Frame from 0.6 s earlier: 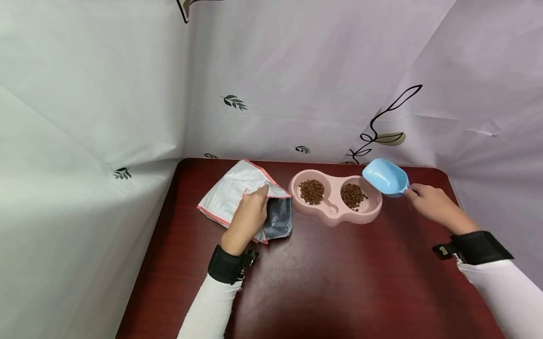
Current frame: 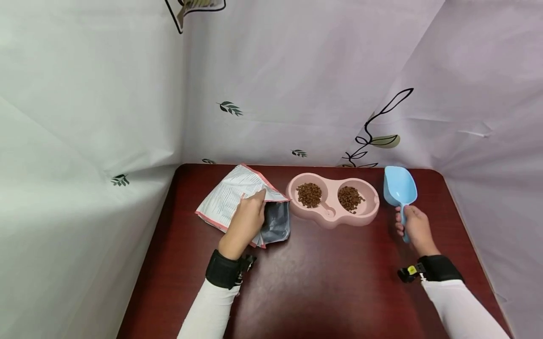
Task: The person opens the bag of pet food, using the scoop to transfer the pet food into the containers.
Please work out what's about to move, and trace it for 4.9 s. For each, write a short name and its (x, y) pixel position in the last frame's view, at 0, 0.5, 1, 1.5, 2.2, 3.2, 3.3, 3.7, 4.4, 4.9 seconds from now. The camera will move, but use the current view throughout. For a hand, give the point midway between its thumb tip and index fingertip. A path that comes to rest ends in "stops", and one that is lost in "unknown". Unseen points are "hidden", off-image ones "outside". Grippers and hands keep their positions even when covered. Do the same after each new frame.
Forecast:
light blue plastic scoop: (400, 192) (395, 203) stops
red and white pet food bag: (244, 205) (245, 206) (245, 206) (245, 205) (246, 205) (248, 209) (248, 209) (249, 210) (251, 215) (261, 238)
left hand: (267, 196) (267, 196) (267, 196) (268, 197) (267, 196) (272, 203) (272, 204) (266, 241) (249, 240) (248, 257)
right hand: (405, 209) (395, 220) (392, 220) (392, 220) (430, 238) (291, 223) (289, 223) (288, 225) (290, 233) (304, 250)

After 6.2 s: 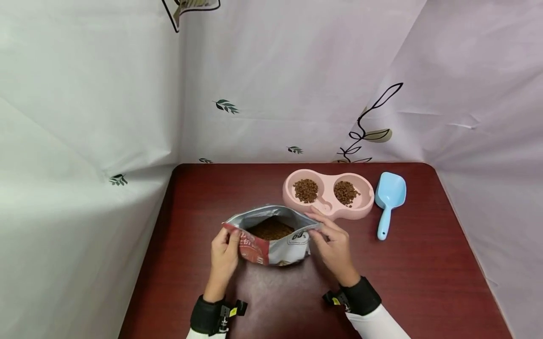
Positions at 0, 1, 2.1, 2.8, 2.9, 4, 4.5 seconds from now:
red and white pet food bag: (272, 236) (292, 221) stops
left hand: (240, 233) (259, 210) (258, 203) (260, 199) (260, 198) (264, 195) (270, 196)
right hand: (310, 235) (338, 214) (330, 201) (337, 201) (340, 202) (336, 198) (334, 198)

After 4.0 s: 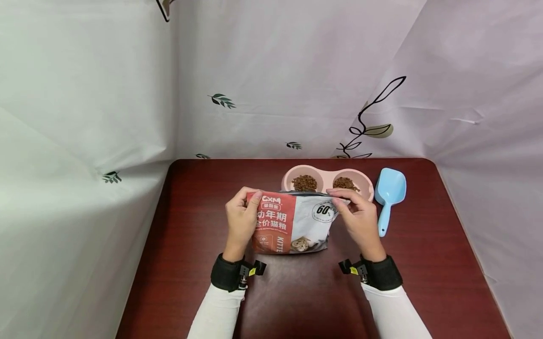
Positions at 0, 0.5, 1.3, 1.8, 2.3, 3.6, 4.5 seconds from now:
left hand: (262, 193) (267, 194) (275, 197) (277, 197) (283, 195) (293, 199) (301, 199)
right hand: (336, 197) (334, 197) (330, 198) (324, 197) (323, 199) (318, 201) (308, 202)

